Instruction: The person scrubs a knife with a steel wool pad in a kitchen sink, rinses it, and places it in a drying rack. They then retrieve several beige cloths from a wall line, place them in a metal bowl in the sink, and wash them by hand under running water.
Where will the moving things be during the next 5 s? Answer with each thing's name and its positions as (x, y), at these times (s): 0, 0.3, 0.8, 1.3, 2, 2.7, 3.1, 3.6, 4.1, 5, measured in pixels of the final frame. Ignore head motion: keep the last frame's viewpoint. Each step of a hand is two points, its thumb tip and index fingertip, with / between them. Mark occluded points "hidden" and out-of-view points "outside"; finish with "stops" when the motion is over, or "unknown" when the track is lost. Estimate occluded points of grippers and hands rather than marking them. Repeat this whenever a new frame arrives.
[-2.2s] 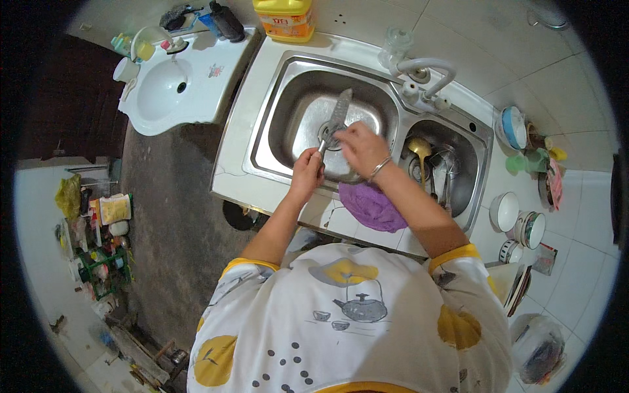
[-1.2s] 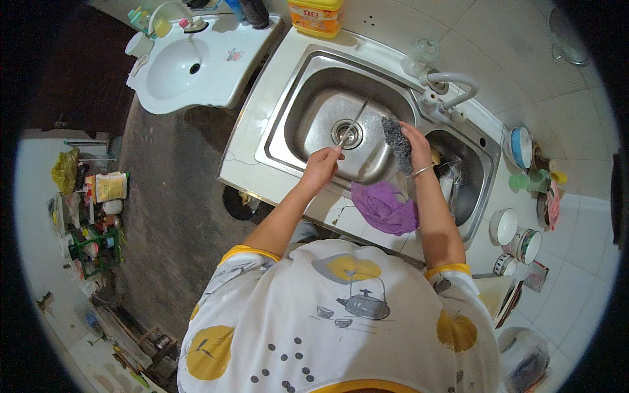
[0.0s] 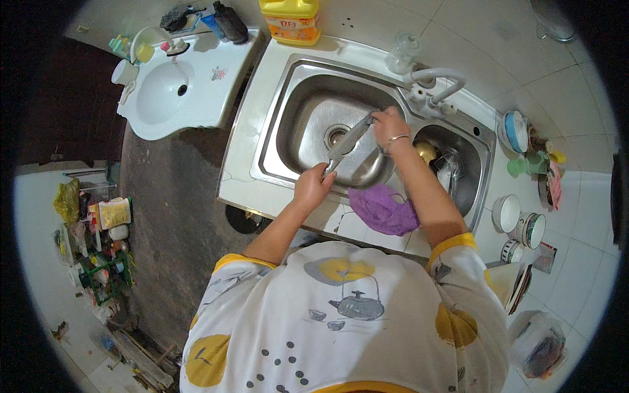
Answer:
steel kitchen knife: (347, 143) (344, 143) (338, 146) (341, 150) (341, 151) (345, 153) (350, 154) (350, 140) (344, 135) (331, 110)
steel wool pad: (374, 120) (356, 134) (372, 118) (377, 123) (351, 139) (401, 133) (406, 135) (346, 145) (352, 126) (378, 148)
left hand: (334, 173)/(327, 169) (333, 172)/(326, 167) (325, 179)/(315, 172) (328, 183)/(318, 176) (332, 183)/(325, 177) (334, 186)/(326, 178) (338, 185)/(331, 179) (346, 174)/(341, 169) (341, 173)/(343, 160) (331, 144)/(336, 141)
right hand: (378, 122)/(374, 116) (362, 142)/(356, 136) (373, 124)/(372, 122) (382, 131)/(377, 127) (356, 148)/(353, 143) (400, 126)/(399, 118) (403, 121)/(406, 112) (354, 148)/(348, 143) (362, 131)/(354, 123) (376, 135)/(375, 125)

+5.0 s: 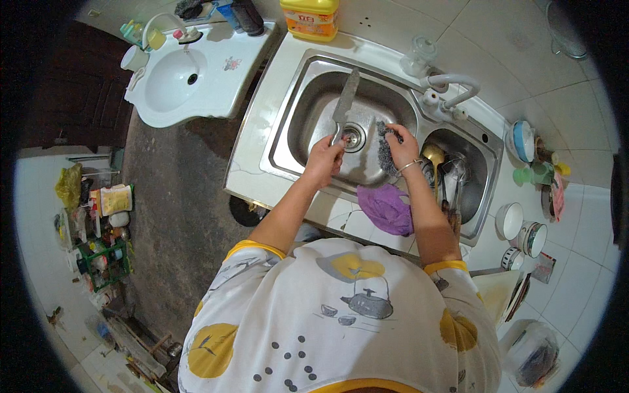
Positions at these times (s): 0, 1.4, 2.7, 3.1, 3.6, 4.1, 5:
steel kitchen knife: (343, 108) (354, 112) (350, 107) (363, 112) (358, 109) (373, 116) (352, 105)
steel wool pad: (387, 148) (355, 128) (355, 152) (368, 153) (355, 135) (387, 123) (356, 137)
left hand: (342, 142)/(347, 139) (343, 134)/(356, 136) (337, 125)/(357, 125) (350, 131)/(359, 135) (347, 134)/(357, 142) (360, 138)/(369, 141) (345, 124)/(359, 122)
right hand: (387, 135)/(386, 125) (362, 138)/(356, 127) (369, 162)/(359, 151) (374, 149)/(369, 136) (366, 147)/(359, 135) (390, 124)/(387, 109) (368, 146)/(360, 135)

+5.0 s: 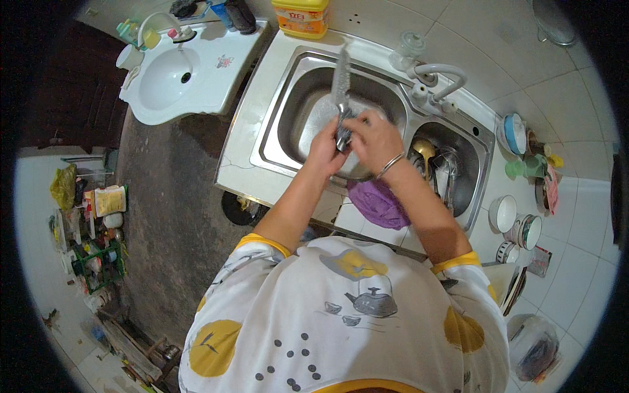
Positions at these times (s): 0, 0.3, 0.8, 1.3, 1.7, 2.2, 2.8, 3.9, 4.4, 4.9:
steel kitchen knife: (341, 98) (330, 100) (345, 102) (356, 106) (356, 110) (348, 106) (337, 95) (302, 119) (302, 123) (309, 117)
steel wool pad: (344, 129) (354, 143) (340, 134) (351, 120) (361, 105) (351, 131) (349, 123) (357, 118) (363, 122) (359, 115)
left hand: (334, 117)/(348, 115) (328, 116)/(339, 112) (335, 123)/(349, 120) (344, 131)/(353, 136) (344, 129)/(353, 134) (333, 122)/(343, 128) (326, 113)/(344, 119) (331, 113)/(333, 113) (331, 117)/(333, 118) (337, 114)/(341, 115)
right hand: (356, 137)/(348, 126) (364, 156)/(356, 144) (350, 146)/(343, 137) (360, 127)/(352, 118) (367, 116)/(360, 104) (364, 137)/(354, 128) (362, 125)/(353, 114) (361, 131)/(357, 120) (365, 137)/(360, 126) (362, 133)/(357, 121)

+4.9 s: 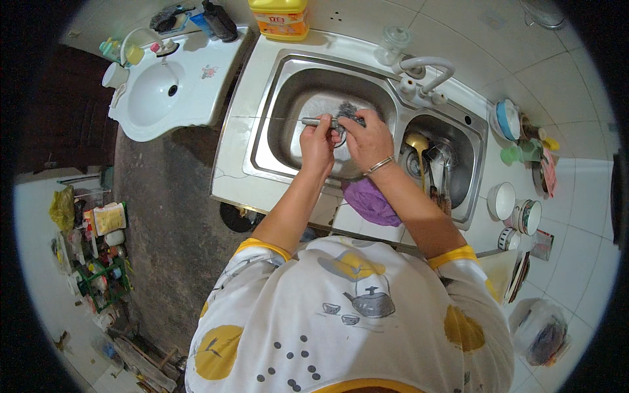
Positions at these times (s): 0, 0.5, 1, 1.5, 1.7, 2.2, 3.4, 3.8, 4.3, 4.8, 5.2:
steel kitchen knife: (297, 121) (292, 122) (287, 120) (295, 126) (295, 131) (305, 134) (305, 116) (298, 125) (296, 124) (301, 126) (295, 112)
steel wool pad: (347, 115) (351, 120) (371, 129) (347, 128) (368, 133) (355, 128) (355, 138) (342, 127) (357, 126) (364, 129) (376, 130)
right hand: (352, 133)/(346, 122) (353, 138)/(346, 125) (372, 130)/(368, 119) (343, 125)/(354, 110) (363, 122)/(373, 112) (357, 124)/(367, 110) (358, 115)/(364, 104) (345, 124)/(347, 110) (355, 125)/(357, 115) (360, 130)/(363, 119) (370, 122)/(375, 113)

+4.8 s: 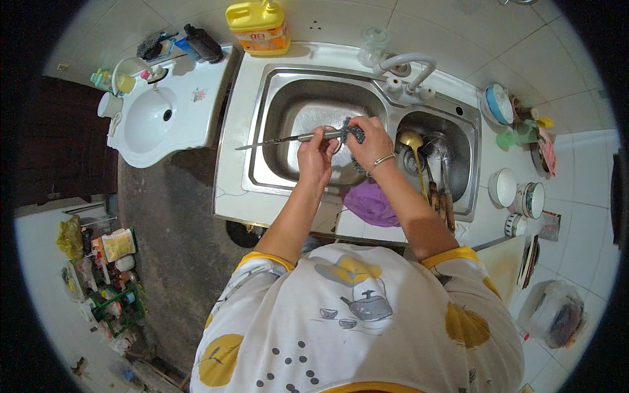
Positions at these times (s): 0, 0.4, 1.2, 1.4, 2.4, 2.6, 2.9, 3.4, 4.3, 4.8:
steel kitchen knife: (293, 139) (285, 126) (296, 120) (303, 120) (335, 105) (344, 104) (343, 111) (315, 110) (309, 110) (322, 108)
steel wool pad: (354, 135) (365, 133) (376, 147) (361, 135) (334, 139) (338, 124) (337, 130) (327, 141) (352, 159) (359, 145)
left hand: (319, 127)/(325, 128) (318, 119)/(321, 120) (321, 119)/(329, 120) (330, 121)/(335, 123) (316, 129)/(334, 132) (326, 133)/(339, 143) (322, 134)/(339, 145) (311, 129)/(329, 125) (307, 125)/(321, 123) (317, 127)/(332, 129)
right hand: (350, 136)/(352, 125) (358, 127)/(362, 117) (368, 138)/(374, 129) (357, 132)/(363, 120) (338, 148)/(334, 134) (339, 130)/(336, 116) (343, 137)/(337, 124) (333, 159)/(325, 148) (350, 164)/(344, 148) (354, 147)/(354, 129)

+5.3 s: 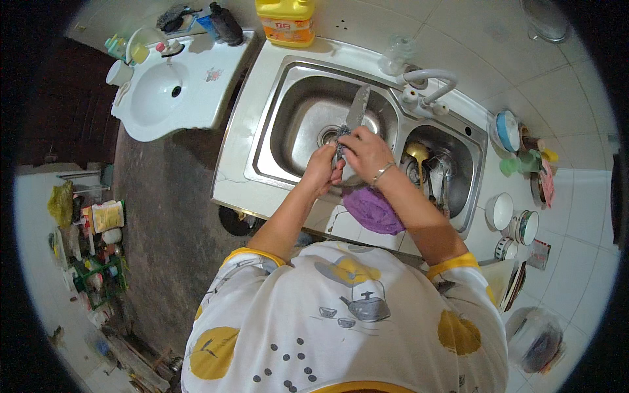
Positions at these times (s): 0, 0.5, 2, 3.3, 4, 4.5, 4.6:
steel kitchen knife: (351, 123) (350, 147) (360, 128) (356, 126) (365, 123) (379, 104) (379, 110)
steel wool pad: (342, 138) (345, 145) (403, 120) (382, 105) (375, 108) (409, 121) (411, 123)
left hand: (332, 145)/(342, 151) (333, 155)/(336, 165) (336, 140)/(351, 151) (338, 140)/(351, 150) (347, 129)/(358, 142) (361, 114)/(374, 129) (365, 117)/(376, 128)
right hand: (353, 145)/(348, 135) (352, 142)/(345, 132) (403, 97)/(412, 94) (386, 117)/(383, 102) (382, 117)/(375, 105) (414, 110)/(414, 103) (414, 111)/(414, 104)

